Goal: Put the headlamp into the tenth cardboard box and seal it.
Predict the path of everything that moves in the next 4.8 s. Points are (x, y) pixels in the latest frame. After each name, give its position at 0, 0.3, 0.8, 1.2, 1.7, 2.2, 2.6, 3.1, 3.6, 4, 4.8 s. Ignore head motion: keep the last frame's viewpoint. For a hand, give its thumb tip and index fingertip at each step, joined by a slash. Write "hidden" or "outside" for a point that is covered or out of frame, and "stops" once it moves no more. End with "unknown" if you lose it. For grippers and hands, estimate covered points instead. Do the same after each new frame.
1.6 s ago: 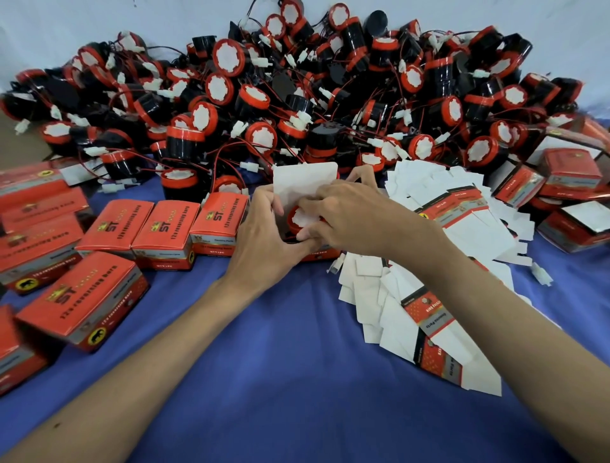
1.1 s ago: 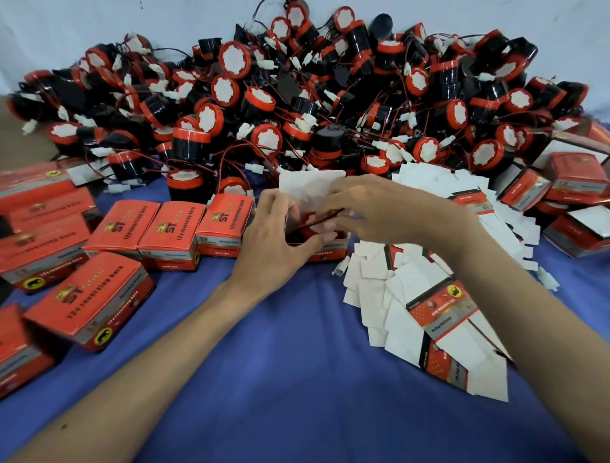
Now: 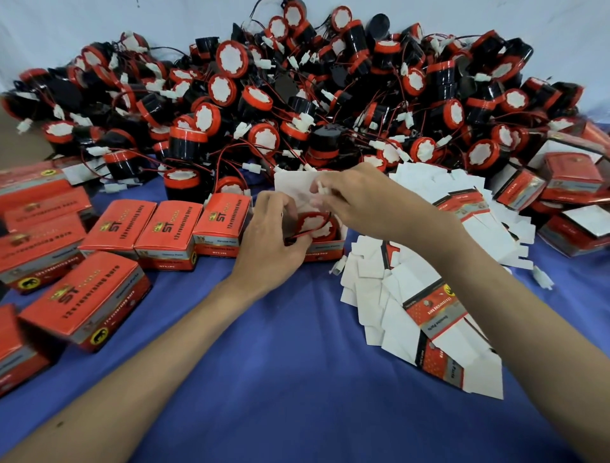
red and black headlamp: (314, 225) (313, 226) (316, 230) (320, 230) (325, 231) (324, 232) (327, 233) (327, 231) (326, 233) (320, 234) (317, 231)
left hand: (304, 233)/(292, 218) (297, 232)/(288, 217) (303, 235)/(295, 218) (323, 222)/(293, 226) (314, 231)/(295, 227) (314, 237)/(299, 225) (320, 236)/(295, 223) (322, 234)/(297, 223) (323, 226)/(295, 225) (306, 230)/(290, 228) (296, 229)/(293, 223)
right hand: (310, 195)/(315, 197) (322, 208)/(315, 186) (329, 216)/(321, 201) (334, 208)/(332, 192) (328, 217)/(323, 203) (335, 211)/(321, 203) (334, 220)/(330, 207) (312, 221)/(333, 215) (322, 216)/(327, 207) (340, 212)/(329, 203) (345, 215)/(334, 207)

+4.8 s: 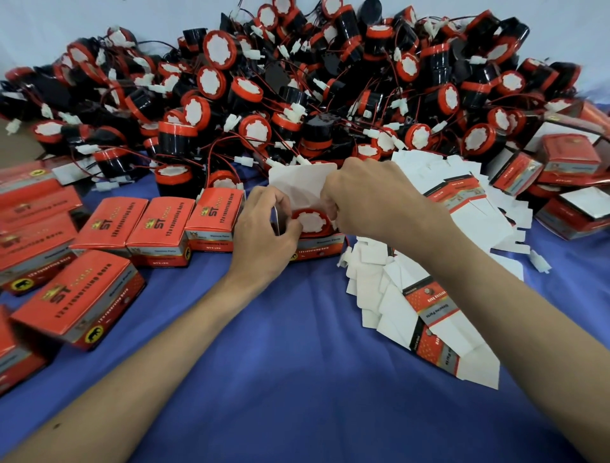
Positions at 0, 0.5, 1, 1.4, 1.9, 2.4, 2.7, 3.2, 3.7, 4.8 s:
red cardboard box with white flaps: (311, 236) (310, 236) (313, 235) (310, 236) (309, 240) (310, 236) (309, 233) (309, 231) (307, 222) (303, 222)
left hand: (289, 221)/(286, 215) (285, 220)/(285, 215) (309, 226)/(299, 203) (304, 230)/(301, 202) (303, 216)/(321, 190) (316, 215)/(307, 195) (314, 215)/(312, 194) (309, 225)/(312, 200) (301, 220)/(304, 193) (308, 225)/(317, 203)
right hand: (338, 205)/(327, 197) (337, 216)/(324, 219) (334, 217)/(331, 218) (318, 215)/(321, 182) (325, 214)/(315, 211) (330, 200)/(318, 201) (325, 209)/(319, 191) (323, 219)/(323, 198) (317, 225)/(313, 197) (321, 219)/(334, 222)

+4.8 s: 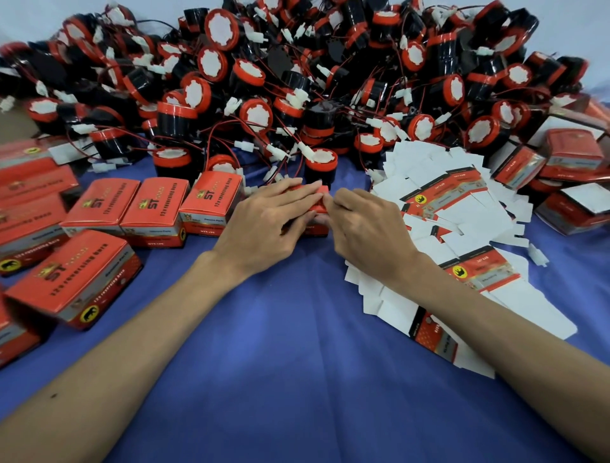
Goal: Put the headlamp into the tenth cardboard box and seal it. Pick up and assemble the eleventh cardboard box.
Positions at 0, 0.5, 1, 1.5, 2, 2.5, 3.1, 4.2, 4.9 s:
red cardboard box with white flaps: (303, 209) (293, 210) (284, 211) (291, 207) (283, 217) (286, 194) (287, 194) (232, 192) (232, 192)
red and white folding box blank: hidden hidden hidden hidden hidden hidden hidden (387, 243) (360, 254)
left hand: (308, 212)/(317, 190) (286, 213)/(309, 191) (297, 215)/(310, 188) (292, 211)/(295, 202) (292, 207)/(297, 207) (286, 202)/(284, 205) (287, 203)/(286, 200) (318, 226)/(310, 215) (319, 226)/(328, 225)
right hand: (321, 206)/(334, 209) (322, 208)/(327, 200) (320, 207)/(325, 199) (330, 203)/(324, 200) (327, 203)/(327, 211) (324, 216)/(311, 199) (318, 222)/(305, 201) (345, 227)/(363, 204) (347, 175)/(342, 160)

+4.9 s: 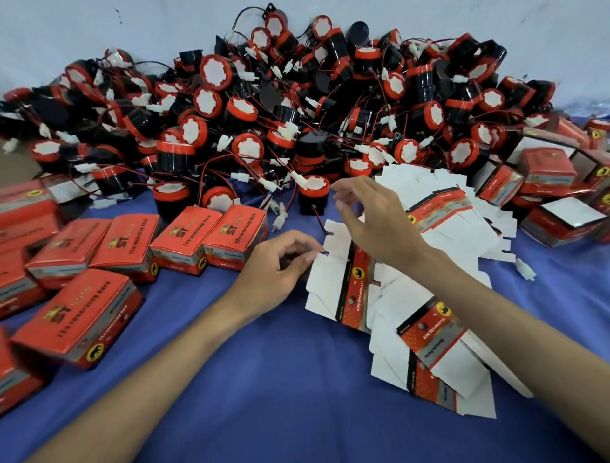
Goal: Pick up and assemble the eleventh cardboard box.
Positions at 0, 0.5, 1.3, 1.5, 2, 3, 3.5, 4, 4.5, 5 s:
red and white folding box blank: (355, 282) (338, 268) (304, 221) (325, 249) (331, 304) (335, 247) (304, 224) (312, 221) (316, 226) (320, 222)
left hand: (315, 253)/(324, 252) (294, 232)/(301, 226) (252, 209)/(257, 199) (272, 225)/(289, 222) (309, 258)/(303, 200) (312, 249)/(317, 223) (295, 237)/(301, 244) (279, 240)/(290, 183) (277, 252)/(290, 179) (288, 254)/(311, 199)
right hand: (339, 202)/(334, 188) (312, 227)/(323, 196) (337, 201)/(367, 163) (354, 194)/(370, 166) (331, 214)/(328, 230) (380, 189)/(375, 198) (326, 217)/(343, 177) (302, 262)/(326, 183) (317, 246)/(317, 187) (321, 242)/(333, 181)

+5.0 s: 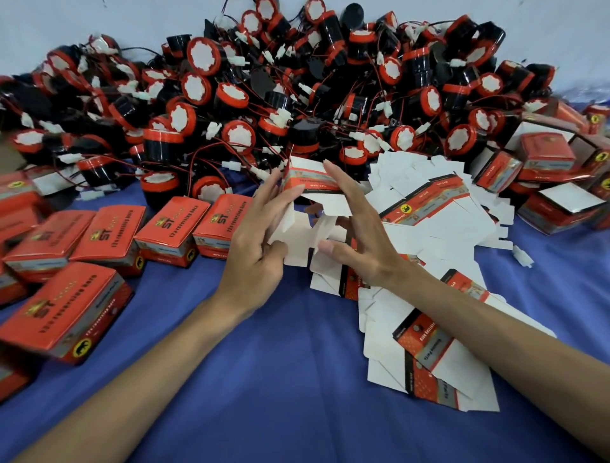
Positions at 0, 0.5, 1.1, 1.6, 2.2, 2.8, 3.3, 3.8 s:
red and white folding box blank: (314, 210) (313, 215) (310, 230) (324, 229) (318, 236) (314, 238) (299, 242) (288, 225)
left hand: (281, 244)/(303, 186) (294, 219)/(296, 180) (306, 228)/(265, 162) (317, 244)/(305, 179) (312, 227)/(301, 195) (316, 238)/(284, 183) (296, 226)/(281, 197) (265, 202)/(255, 191)
right hand: (314, 231)/(327, 167) (314, 233)/(320, 173) (320, 231)/(310, 188) (340, 213)/(322, 185) (336, 218)/(319, 183) (333, 223)/(308, 192) (316, 234)/(298, 191) (301, 244)/(291, 204)

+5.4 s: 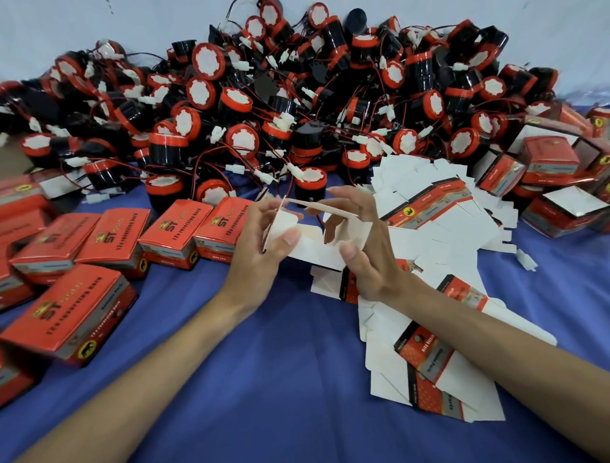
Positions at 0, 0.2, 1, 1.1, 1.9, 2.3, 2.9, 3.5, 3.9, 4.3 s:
red and white folding box blank: (316, 234) (314, 234) (307, 236) (304, 238) (309, 238) (306, 238) stops
left hand: (300, 227)/(295, 210) (298, 227)/(300, 214) (289, 221)/(288, 193) (284, 220)/(277, 227) (288, 213)/(300, 200) (301, 228)/(300, 204) (303, 227)/(301, 207) (297, 228)/(298, 206) (289, 227)/(298, 208) (298, 221)/(301, 204)

